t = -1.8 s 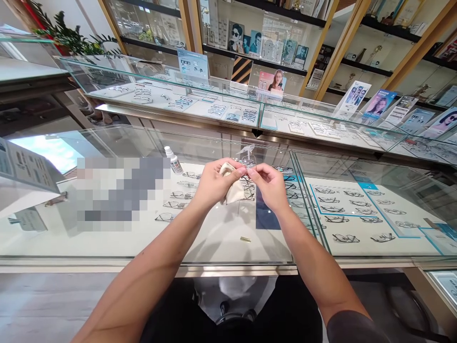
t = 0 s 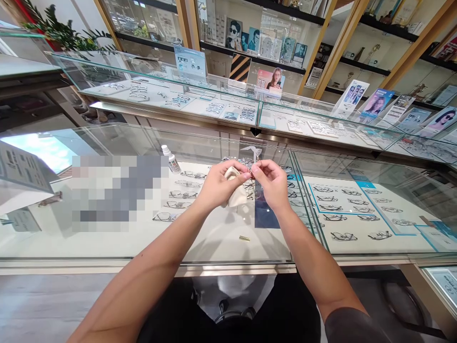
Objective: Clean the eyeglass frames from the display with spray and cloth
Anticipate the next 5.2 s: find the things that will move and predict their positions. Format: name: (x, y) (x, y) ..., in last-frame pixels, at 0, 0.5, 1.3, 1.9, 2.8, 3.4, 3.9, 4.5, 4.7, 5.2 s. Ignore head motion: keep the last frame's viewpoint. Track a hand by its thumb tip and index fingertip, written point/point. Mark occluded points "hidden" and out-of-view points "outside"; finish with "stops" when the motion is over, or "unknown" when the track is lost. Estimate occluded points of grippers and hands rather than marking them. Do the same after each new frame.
thin-rimmed eyeglasses: (250, 167) (250, 168) (251, 169) (253, 170) (256, 170) (243, 161) (258, 161) (246, 160) (243, 160) (245, 163)
cream cleaning cloth: (235, 188) (235, 188) (237, 189) (239, 192) (239, 190) (229, 182) (228, 174) (234, 171) (236, 172) (237, 176)
left hand: (254, 175)/(246, 176) (256, 181)/(248, 180) (256, 178)/(248, 180) (258, 178)/(250, 179) (255, 176)/(248, 178) (242, 161)/(234, 163) (224, 166)/(225, 148) (233, 153)/(238, 155) (233, 154)/(244, 158) (246, 165)/(243, 169)
right hand: (252, 166)/(254, 169) (248, 172)/(250, 174) (250, 168)/(253, 172) (253, 166)/(253, 169) (261, 161)/(261, 166) (248, 170)/(247, 175) (257, 166)/(256, 169) (248, 172)/(247, 176) (248, 172)/(246, 177) (243, 177)/(245, 180)

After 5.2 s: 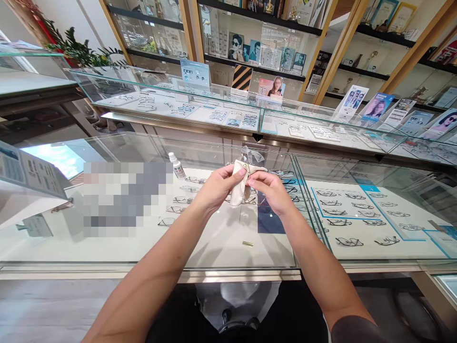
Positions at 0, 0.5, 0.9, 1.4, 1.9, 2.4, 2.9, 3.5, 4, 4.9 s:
thin-rimmed eyeglasses: (248, 169) (246, 168) (245, 168) (242, 167) (241, 170) (243, 172) (242, 170) (262, 165) (262, 163) (256, 169)
cream cleaning cloth: (241, 181) (244, 173) (246, 173) (240, 178) (239, 174) (234, 181) (238, 178) (250, 189) (247, 186) (250, 189)
left hand: (250, 170)/(247, 174) (251, 176)/(246, 165) (244, 165)/(252, 168) (250, 172)/(243, 170) (244, 168)/(242, 166) (242, 163)/(240, 173) (247, 168)/(242, 173) (249, 166)/(257, 174) (248, 166)/(248, 170) (257, 175)/(257, 183)
right hand: (247, 182)/(248, 185) (249, 179)/(248, 183) (252, 176)/(251, 180) (245, 182)/(245, 182) (247, 180)/(246, 184) (243, 184)/(243, 185) (244, 183)/(245, 185) (267, 166)/(264, 169) (265, 167)/(262, 168) (259, 171)/(258, 172)

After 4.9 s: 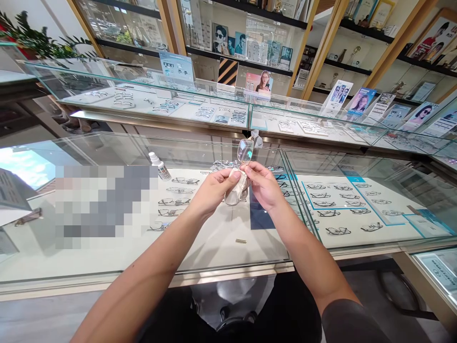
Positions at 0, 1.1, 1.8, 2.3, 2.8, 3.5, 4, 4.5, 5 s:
thin-rimmed eyeglasses: (242, 166) (247, 161) (247, 161) (242, 164) (246, 164) (248, 164) (247, 164) (254, 161) (245, 164)
left hand: (242, 172)/(244, 180) (251, 187)/(250, 176) (253, 182)/(247, 178) (249, 177)/(244, 180) (245, 175)/(244, 182) (250, 179)/(243, 182) (248, 183)/(247, 178) (245, 176)/(242, 173) (248, 181)/(238, 173)
right hand: (245, 168)/(244, 169) (249, 164)/(250, 166) (248, 165)/(248, 166) (244, 169)/(243, 172) (246, 169)/(249, 177) (248, 167)/(247, 171) (248, 166)/(249, 172) (253, 161)/(254, 164) (244, 166)/(244, 168)

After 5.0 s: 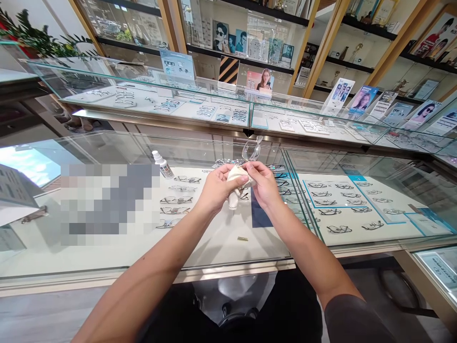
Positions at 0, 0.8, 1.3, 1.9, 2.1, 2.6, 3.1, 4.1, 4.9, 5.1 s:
thin-rimmed eyeglasses: (248, 162) (258, 159) (268, 151) (243, 161) (238, 167) (236, 155) (250, 96) (250, 107) (252, 107) (249, 103)
cream cleaning cloth: (236, 181) (238, 179) (190, 160) (178, 192) stops
left hand: (250, 179)/(241, 171) (244, 170)/(238, 166) (190, 142)/(192, 144) (243, 176)/(229, 146) (247, 180)/(234, 152) (242, 162)/(222, 135) (243, 98)/(188, 35) (214, 101)/(214, 82) (214, 115)/(212, 82) (232, 120)/(209, 71)
right hand: (247, 165)/(247, 166) (257, 157)/(257, 162) (271, 152)/(268, 155) (255, 168)/(255, 176) (251, 173)/(253, 181) (262, 148)/(262, 148) (285, 127)/(288, 107) (278, 122)/(280, 118) (276, 127)/(280, 126) (276, 125)/(279, 122)

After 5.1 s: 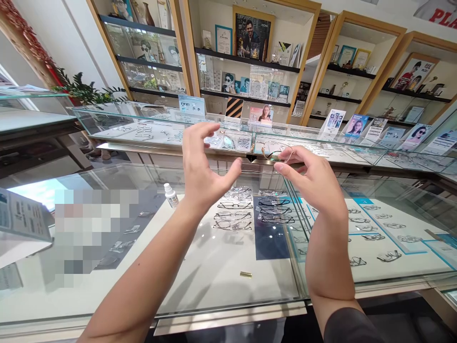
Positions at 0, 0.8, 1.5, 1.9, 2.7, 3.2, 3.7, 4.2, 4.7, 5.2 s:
left hand: (239, 161)/(223, 130) (247, 158)/(224, 136) (245, 154)/(223, 138) (245, 155)/(223, 138) (244, 153)/(218, 135) (244, 155)/(219, 138) (245, 155)/(220, 138) (245, 156)/(220, 138) (243, 154)/(222, 137) (240, 153)/(213, 133)
right hand: (276, 165)/(279, 160) (277, 161)/(279, 152) (277, 156)/(282, 146) (278, 157)/(289, 149) (275, 159)/(287, 154) (275, 158)/(285, 154) (274, 159)/(284, 155) (273, 159)/(281, 155) (275, 158)/(286, 152) (269, 158)/(281, 144)

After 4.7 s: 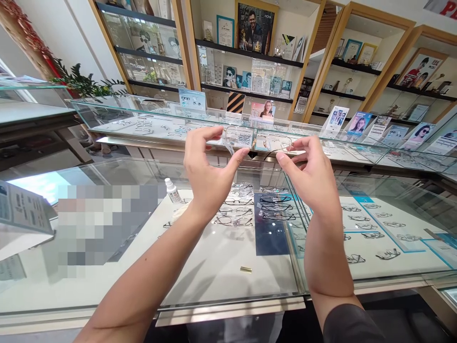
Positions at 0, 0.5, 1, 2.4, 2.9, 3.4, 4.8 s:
left hand: (248, 150)/(226, 131) (245, 149)/(217, 126) (248, 148)/(218, 122) (249, 154)/(213, 121) (250, 152)/(212, 121) (226, 142)/(207, 123) (244, 151)/(209, 117)
right hand: (280, 154)/(291, 148) (274, 154)/(286, 139) (273, 153)/(285, 137) (272, 154)/(286, 144) (272, 155)/(287, 145) (270, 157)/(285, 145) (267, 158)/(281, 146)

